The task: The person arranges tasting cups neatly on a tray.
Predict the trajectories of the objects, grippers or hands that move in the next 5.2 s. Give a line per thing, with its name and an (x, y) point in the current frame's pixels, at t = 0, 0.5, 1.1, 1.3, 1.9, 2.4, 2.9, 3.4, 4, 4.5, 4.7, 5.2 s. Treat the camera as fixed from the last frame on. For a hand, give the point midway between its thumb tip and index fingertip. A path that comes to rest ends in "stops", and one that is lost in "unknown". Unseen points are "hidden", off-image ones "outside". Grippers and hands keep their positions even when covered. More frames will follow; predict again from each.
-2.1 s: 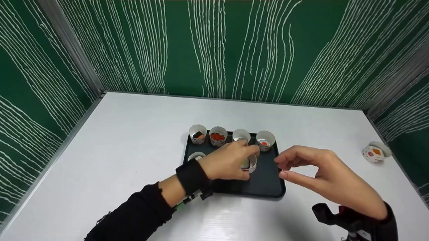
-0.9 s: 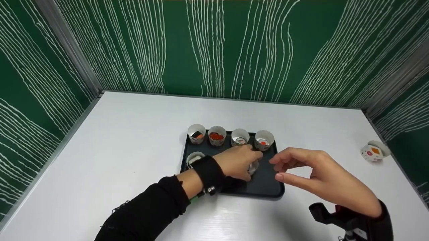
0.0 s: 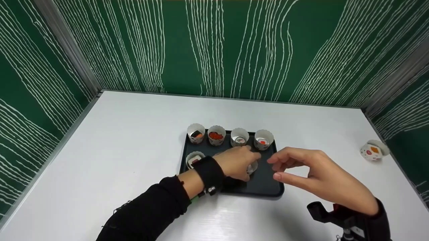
paper cup with orange-centered sushi: (374, 151) (374, 151) (374, 151) (374, 151) (374, 151) (374, 151) (374, 151) (374, 151) (374, 151) (368, 148) (367, 148) (360, 148)
left hand: (262, 168) (262, 169) (266, 161) (265, 156) (236, 150) (226, 151) stops
right hand: (281, 170) (280, 171) (280, 170) (280, 170) (278, 166) (278, 159) (302, 137) (361, 129) (380, 139) (383, 145) (384, 147) (376, 144)

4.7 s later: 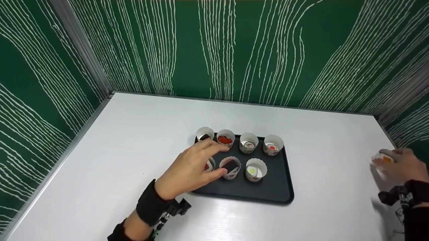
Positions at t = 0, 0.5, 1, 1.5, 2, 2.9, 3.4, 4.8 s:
paper cup with orange-centered sushi: (384, 159) (376, 159) (362, 151) (337, 147) (315, 151) (284, 170) (273, 178) (260, 179)
left hand: (237, 159) (236, 158) (237, 156) (238, 155) (240, 155) (250, 165) (258, 173) (259, 176)
right hand: (399, 156) (390, 153) (373, 144) (344, 140) (323, 144) (287, 164) (276, 172) (269, 173)

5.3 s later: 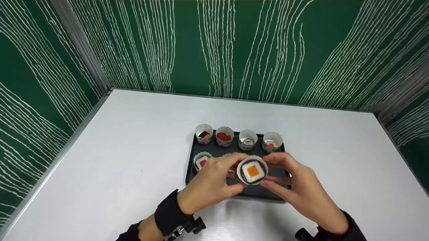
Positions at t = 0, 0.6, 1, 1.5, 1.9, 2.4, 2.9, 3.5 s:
paper cup with orange-centered sushi: (252, 171) (248, 171) (246, 174) (254, 168) (272, 164) (285, 164) (282, 172) (281, 172)
left hand: (257, 171) (262, 171) (260, 174) (267, 168) (286, 166) (297, 166) (291, 172) (291, 170)
right hand: (270, 171) (268, 175) (269, 182) (302, 174) (326, 175) (335, 178) (327, 178) (321, 179)

